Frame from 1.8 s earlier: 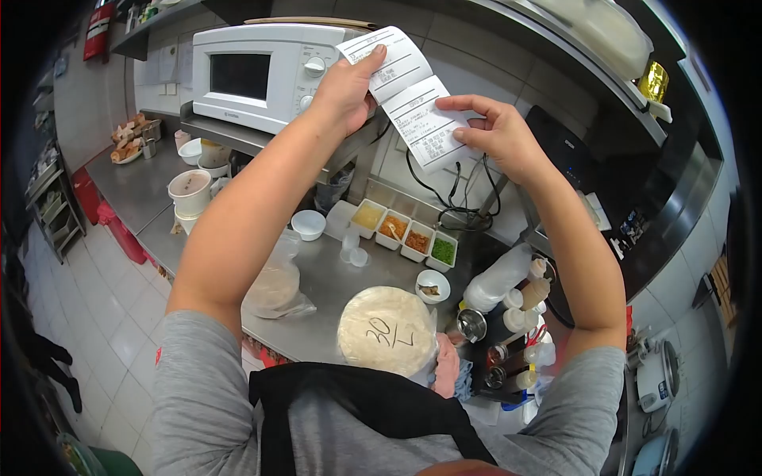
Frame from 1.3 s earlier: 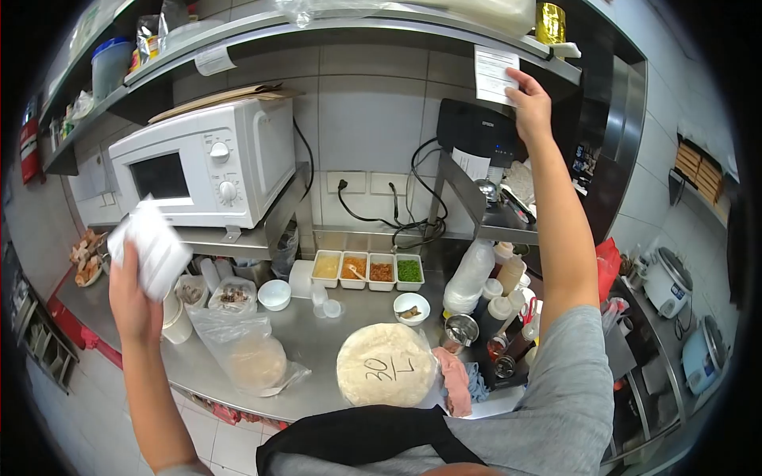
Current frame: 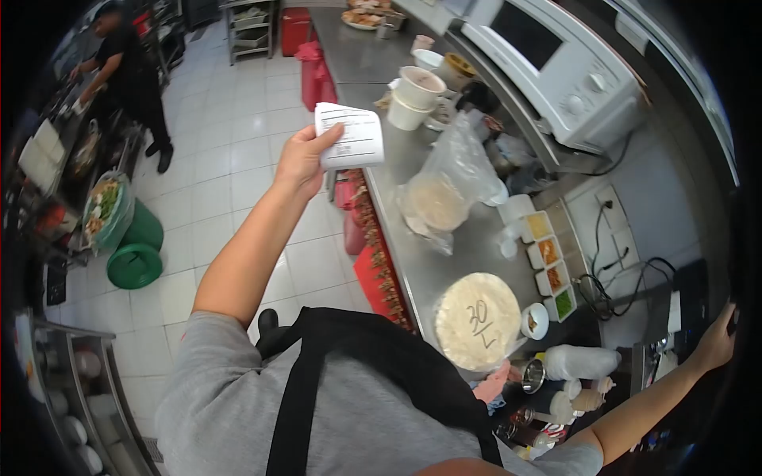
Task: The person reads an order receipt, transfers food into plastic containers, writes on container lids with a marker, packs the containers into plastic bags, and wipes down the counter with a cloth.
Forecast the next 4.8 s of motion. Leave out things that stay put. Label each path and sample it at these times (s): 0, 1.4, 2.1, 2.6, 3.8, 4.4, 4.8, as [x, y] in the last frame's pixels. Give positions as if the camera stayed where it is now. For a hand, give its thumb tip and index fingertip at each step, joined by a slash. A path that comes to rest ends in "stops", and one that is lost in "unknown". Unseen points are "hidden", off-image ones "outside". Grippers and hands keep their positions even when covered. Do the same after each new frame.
white paper order slip: [351, 138] [100, 144] [113, 120] [147, 74] hidden hidden hidden
white paper order slip: [343, 117] [86, 146] [64, 234] [43, 369] hidden hidden hidden
left hand: [340, 126]/[342, 123] [87, 160]/[92, 155] [58, 243]/[60, 241] unknown

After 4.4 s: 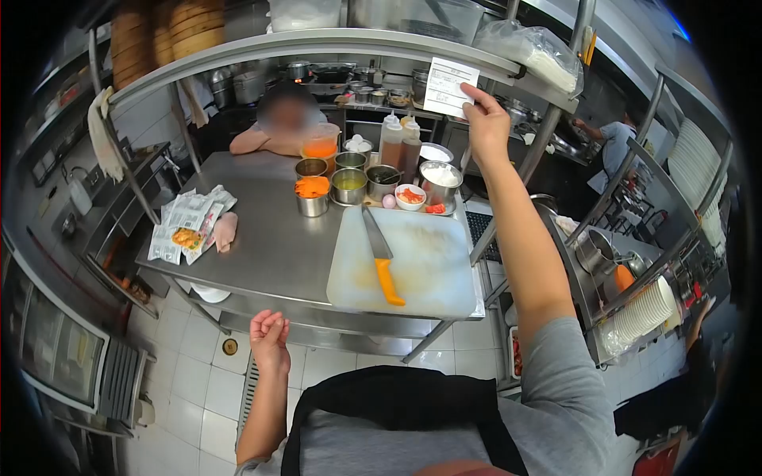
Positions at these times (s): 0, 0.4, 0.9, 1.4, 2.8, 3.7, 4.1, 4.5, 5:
left hand: [278, 319]/[267, 312] [302, 311]/[294, 301] outside outside unknown
right hand: [465, 105]/[464, 86] [458, 137]/[457, 130] [427, 461]/[427, 452] outside unknown

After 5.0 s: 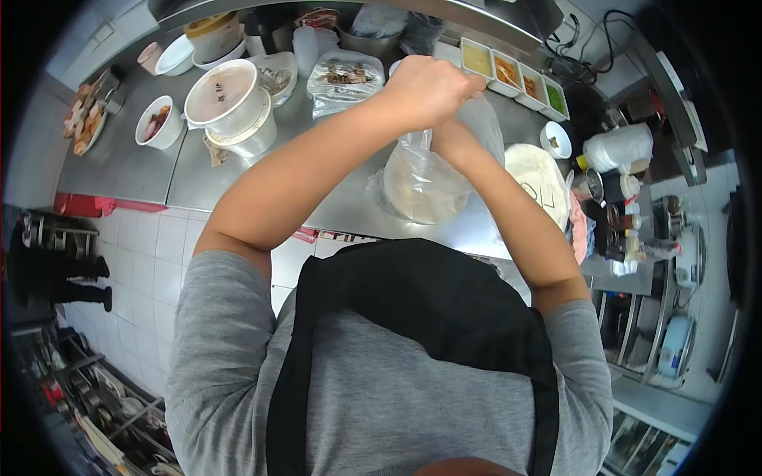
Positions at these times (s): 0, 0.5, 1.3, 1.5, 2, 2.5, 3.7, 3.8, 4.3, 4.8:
clear plastic bag holding a food tub: [429, 176] [440, 170] [481, 153] [493, 157] [578, 183] [602, 207] [474, 162] [472, 161] [464, 167] [460, 164]
red-handled scissors: [634, 202] [634, 202] [634, 202] [634, 202] [634, 201] [688, 245] [607, 154] [598, 132] [534, 126] [528, 120]
left hand: [471, 97]/[467, 90] [381, 148]/[409, 137] [424, 131]/[413, 120] [452, 96]/[450, 86] [632, 201]/[643, 197] [638, 260]/[634, 251] [477, 113]/[467, 106] [478, 119]/[471, 110] [486, 112]/[483, 107] [488, 118]/[485, 105]
right hand: [425, 140]/[423, 135] [495, 148]/[514, 112] [556, 119]/[548, 114] [651, 142]/[648, 138] [638, 200]/[637, 182] [685, 256]/[689, 254] [627, 170]/[634, 138] [623, 151]/[625, 116] [580, 124]/[563, 101] [572, 124]/[553, 97]

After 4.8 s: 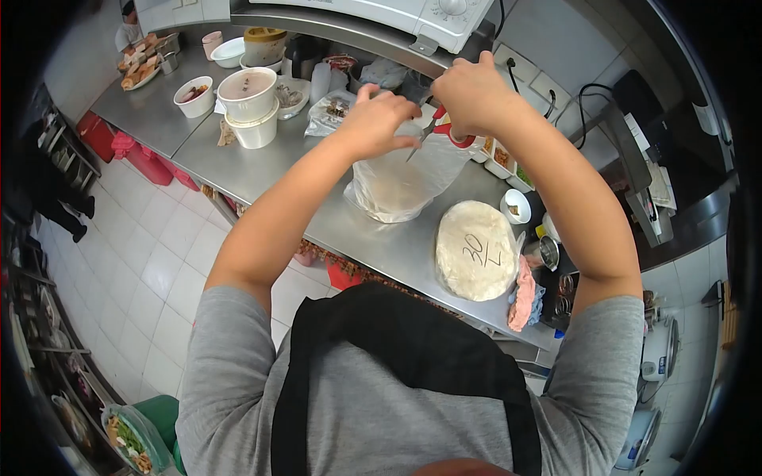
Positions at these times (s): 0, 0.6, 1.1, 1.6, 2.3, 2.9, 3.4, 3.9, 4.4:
red-handled scissors: [435, 126] [434, 127] [423, 143] [535, 165] hidden hidden [592, 272] stops
left hand: [412, 133]/[412, 123] [410, 133]/[411, 129] [413, 137]/[418, 135] [416, 133]/[426, 118] [498, 229]/[514, 203] [379, 213]/[326, 162] [388, 174]/[351, 122] [385, 137]/[396, 140] [398, 157]/[393, 153]
right hand: [474, 130]/[459, 110] [468, 134]/[457, 110] [446, 144]/[434, 123] [560, 176]/[555, 160] [613, 298]/[612, 295] [637, 272]/[641, 266] [455, 206]/[486, 155] [437, 156]/[429, 154] [420, 165]/[421, 159]

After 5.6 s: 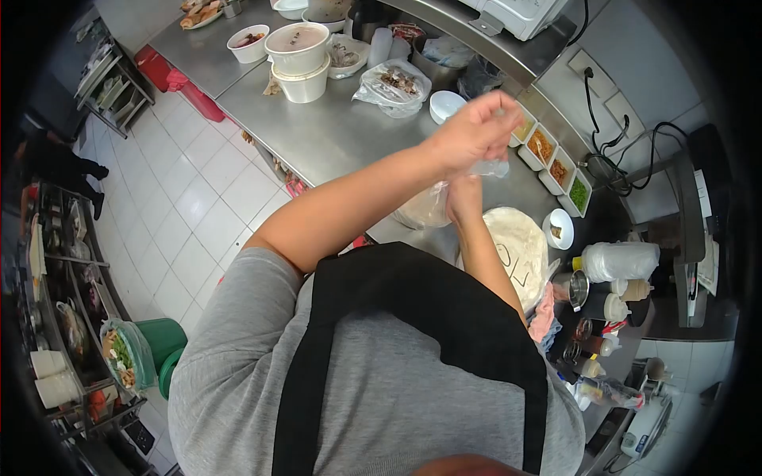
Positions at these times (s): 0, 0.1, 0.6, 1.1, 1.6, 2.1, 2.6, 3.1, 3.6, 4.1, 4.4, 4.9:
clear plastic bag holding a food tub: [429, 200] [425, 194] [429, 200] [426, 197] [429, 194] [430, 195] [437, 199] [414, 189] [410, 189] [413, 194] [413, 196] [407, 199]
left hand: [518, 125]/[520, 123] [504, 122]/[497, 73] [425, 180]/[437, 168] [431, 163]/[438, 141] [412, 152]/[409, 151] [423, 174]/[427, 161] [452, 159]/[449, 170] [404, 162]/[401, 169] [409, 187]/[405, 168] [409, 187]/[407, 166] [406, 183]/[407, 166] [460, 173]/[466, 151]
right hand: [441, 164]/[438, 158] [459, 156]/[448, 147] [445, 176]/[438, 170] [444, 168]/[451, 166] [467, 201]/[475, 201] [452, 216]/[463, 209] [496, 157]/[481, 169] [445, 162]/[443, 177] [426, 182]/[433, 179] [435, 194]/[440, 188] [440, 159]/[432, 166] [425, 160]/[430, 147]

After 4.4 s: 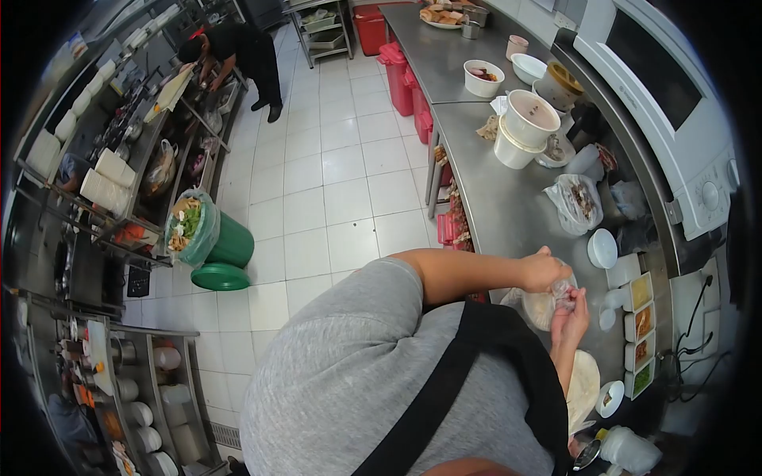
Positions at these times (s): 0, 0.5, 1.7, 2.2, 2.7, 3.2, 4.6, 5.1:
red-handled scissors: outside outside outside outside outside outside [557, 410] [569, 398]
left hand: [548, 290]/[558, 279] [598, 314]/[611, 302] [563, 292]/[570, 291] [574, 274]/[580, 276] [585, 271]/[571, 275] [577, 260]/[573, 265] [563, 448]/[565, 445] [532, 313]/[536, 270]
right hand: [583, 291]/[575, 291] [573, 284]/[581, 275] [565, 300]/[571, 299] [567, 309]/[575, 305] [599, 320]/[588, 310] [597, 312]/[584, 322] [535, 467]/[549, 466] [557, 424]/[572, 414]

